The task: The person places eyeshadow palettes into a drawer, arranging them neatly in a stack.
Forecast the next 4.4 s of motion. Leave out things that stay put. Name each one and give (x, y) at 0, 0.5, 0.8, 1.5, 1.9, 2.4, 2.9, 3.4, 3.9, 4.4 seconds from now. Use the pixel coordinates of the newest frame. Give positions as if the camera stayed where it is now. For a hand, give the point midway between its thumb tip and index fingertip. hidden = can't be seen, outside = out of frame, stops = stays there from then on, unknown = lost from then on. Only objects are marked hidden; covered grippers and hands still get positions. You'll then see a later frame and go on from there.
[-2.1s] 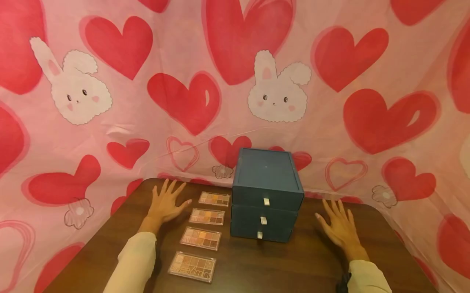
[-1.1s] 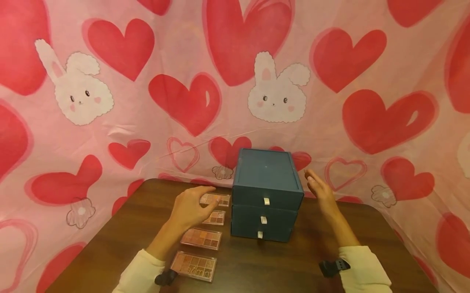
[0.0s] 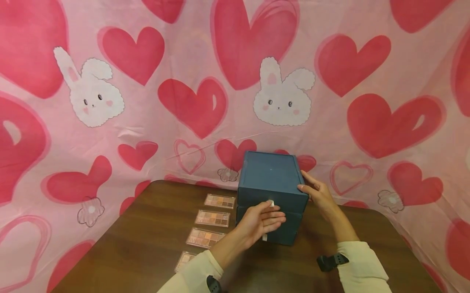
blue plastic drawer with white pull tab: (272, 199) (272, 199) (272, 200) (273, 204) (274, 207) (274, 210) (274, 213) (275, 216) (275, 221) (274, 226)
left hand: (278, 207) (280, 204) (280, 206) (280, 213) (282, 219) (283, 225) (283, 232) (283, 240) (283, 249) (283, 261)

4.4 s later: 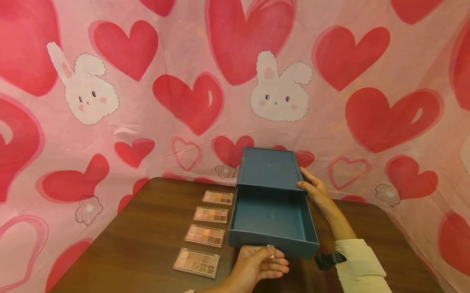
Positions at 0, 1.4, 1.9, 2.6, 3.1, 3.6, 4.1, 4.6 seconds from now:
left hand: (281, 257) (252, 258) (208, 193) (194, 175) (201, 182) (209, 195) (211, 199) (210, 202)

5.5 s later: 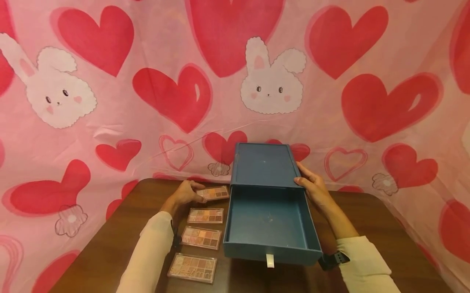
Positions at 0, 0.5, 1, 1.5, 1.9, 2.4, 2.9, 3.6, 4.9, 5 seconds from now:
clear eyeshadow palette with orange and brown shades: (213, 194) (213, 187) (213, 179) (213, 176) (211, 174) (209, 170) (214, 170) (235, 180) (272, 215) (275, 217)
left hand: (204, 196) (204, 190) (203, 182) (203, 179) (199, 177) (196, 172) (201, 173) (221, 182) (262, 216) (265, 219)

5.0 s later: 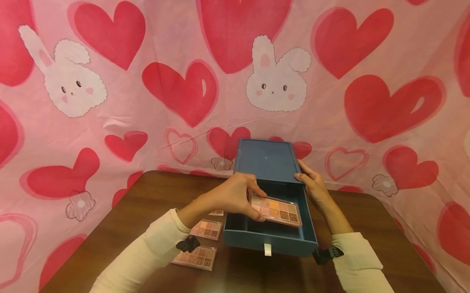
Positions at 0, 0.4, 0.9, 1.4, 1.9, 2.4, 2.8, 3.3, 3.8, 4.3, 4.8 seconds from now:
clear eyeshadow palette with orange and brown shades: (275, 211) (279, 216) (279, 218) stops
left hand: (265, 211) (269, 216) (270, 219) (272, 212) (256, 208) (233, 191) (214, 182) (198, 184) (195, 199) (198, 209) (199, 211)

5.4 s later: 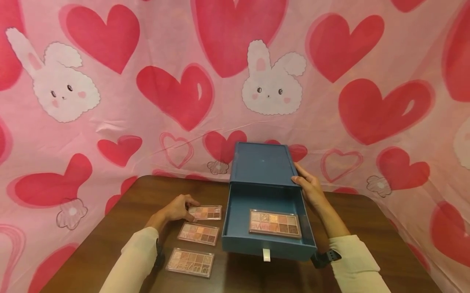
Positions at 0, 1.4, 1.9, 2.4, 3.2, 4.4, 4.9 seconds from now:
clear eyeshadow palette with peach and brown shades: (205, 212) (205, 207) (206, 200) (203, 192) (201, 183) (214, 179) (233, 188)
left hand: (197, 216) (196, 208) (196, 202) (193, 194) (190, 185) (203, 180) (223, 189)

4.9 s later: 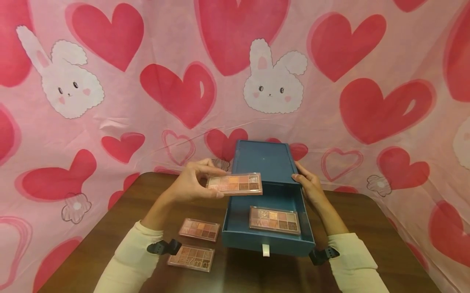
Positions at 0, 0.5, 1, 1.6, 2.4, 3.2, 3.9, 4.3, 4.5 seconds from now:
clear eyeshadow palette with peach and brown shades: (234, 185) (257, 200) (273, 214) (279, 217) stops
left hand: (224, 186) (247, 202) (265, 214) (271, 218) (253, 204) (206, 190) (197, 219) (192, 229) (193, 232)

